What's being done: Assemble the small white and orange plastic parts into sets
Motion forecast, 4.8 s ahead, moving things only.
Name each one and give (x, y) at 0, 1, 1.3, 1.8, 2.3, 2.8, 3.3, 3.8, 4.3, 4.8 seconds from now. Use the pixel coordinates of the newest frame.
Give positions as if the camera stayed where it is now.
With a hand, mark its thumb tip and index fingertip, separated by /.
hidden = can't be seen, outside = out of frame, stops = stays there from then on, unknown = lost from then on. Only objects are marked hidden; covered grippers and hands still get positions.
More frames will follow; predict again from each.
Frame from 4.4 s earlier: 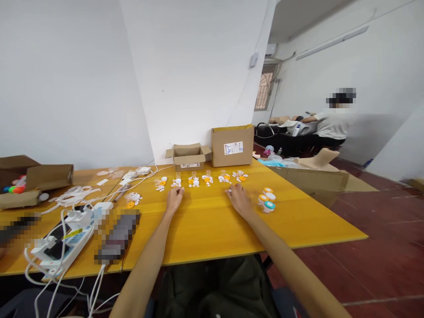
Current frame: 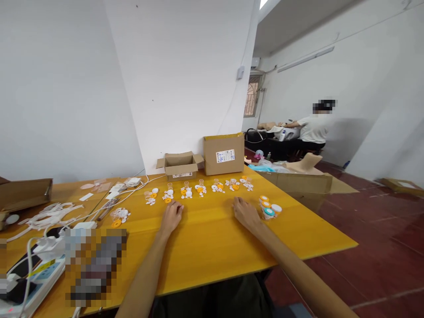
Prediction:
small round white and orange plastic cup: (264, 201) (204, 206) (189, 208) (192, 211) stops
left hand: (181, 206)/(182, 213) (193, 216)/(193, 213) (192, 212)/(192, 209) (193, 211)/(191, 209) (192, 208)/(189, 215) unknown

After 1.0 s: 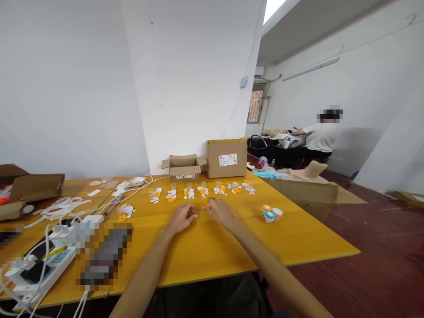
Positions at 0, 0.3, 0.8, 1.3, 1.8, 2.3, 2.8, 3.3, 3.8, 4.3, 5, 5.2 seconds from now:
small round white and orange plastic cup: (206, 206) (191, 207) (194, 209) stops
left hand: (195, 215)/(195, 212) (194, 211)/(194, 208) (196, 210)/(194, 209) (195, 206)/(192, 213) unknown

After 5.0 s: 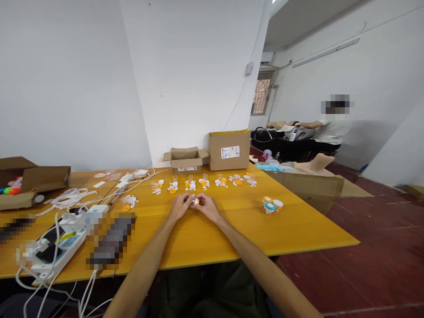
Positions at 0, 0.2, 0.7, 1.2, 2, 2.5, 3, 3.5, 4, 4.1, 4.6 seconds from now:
left hand: (194, 195)/(192, 204) (193, 194)/(188, 206) (193, 193)/(188, 206) (194, 195)/(192, 203) (186, 190)/(184, 197) (191, 197)/(187, 199) (192, 196)/(193, 194) (194, 197)/(197, 200) stops
right hand: (189, 207)/(193, 202) (188, 207)/(193, 202) (189, 207)/(193, 202) (189, 206)/(192, 202) (192, 203)/(196, 199) (194, 199)/(199, 196) (193, 200)/(197, 197) stops

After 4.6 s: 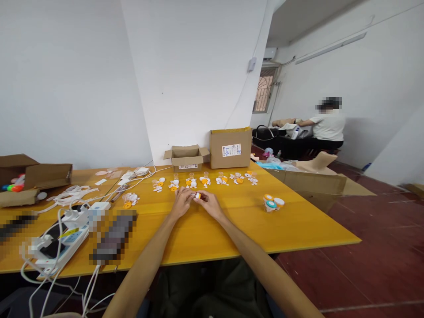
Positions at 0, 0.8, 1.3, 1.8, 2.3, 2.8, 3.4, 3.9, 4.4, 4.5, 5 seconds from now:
small round white and orange plastic cup: (197, 196) (190, 208) stops
bunch of small white plastic parts: hidden (190, 189) (191, 192) (197, 196) stops
right hand: (193, 199)/(192, 195) (186, 217)/(189, 208) (190, 200)/(192, 200) (197, 192)/(196, 198) (197, 192)/(198, 202) (198, 190)/(199, 202) (199, 190)/(199, 202) (201, 188)/(200, 198) (197, 191)/(198, 200) (196, 192)/(197, 200) (196, 193)/(196, 197)

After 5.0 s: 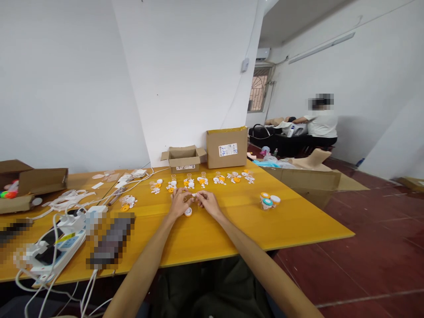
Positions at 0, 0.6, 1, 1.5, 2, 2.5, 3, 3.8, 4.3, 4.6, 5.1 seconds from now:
right hand: (194, 194)/(194, 198) (194, 194)/(192, 195) (194, 192)/(194, 201) (194, 191)/(196, 203) (194, 191)/(197, 203) (198, 191)/(198, 199) (199, 197)/(198, 199) (184, 217)/(190, 214) stops

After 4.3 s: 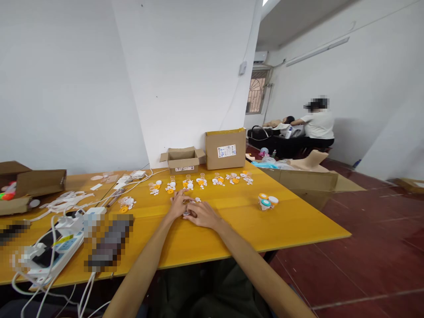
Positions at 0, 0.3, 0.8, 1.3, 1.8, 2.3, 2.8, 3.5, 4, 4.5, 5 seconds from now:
left hand: (188, 204)/(193, 205) (189, 204)/(193, 204) (188, 203)/(193, 201) (188, 194)/(191, 194) (188, 193)/(191, 194) (188, 193)/(190, 194) (187, 193)/(189, 195) (191, 203)/(193, 204) (190, 204)/(193, 203) (190, 199)/(192, 198) (186, 192)/(188, 197)
right hand: (184, 218)/(188, 217) (184, 220)/(188, 218) (182, 220)/(187, 215) (183, 219)/(186, 215) (183, 217)/(187, 214) (191, 201)/(192, 203) (204, 198)/(201, 199) (204, 198)/(202, 200) (201, 200)/(197, 200) (198, 201)/(194, 202) (184, 215)/(187, 215)

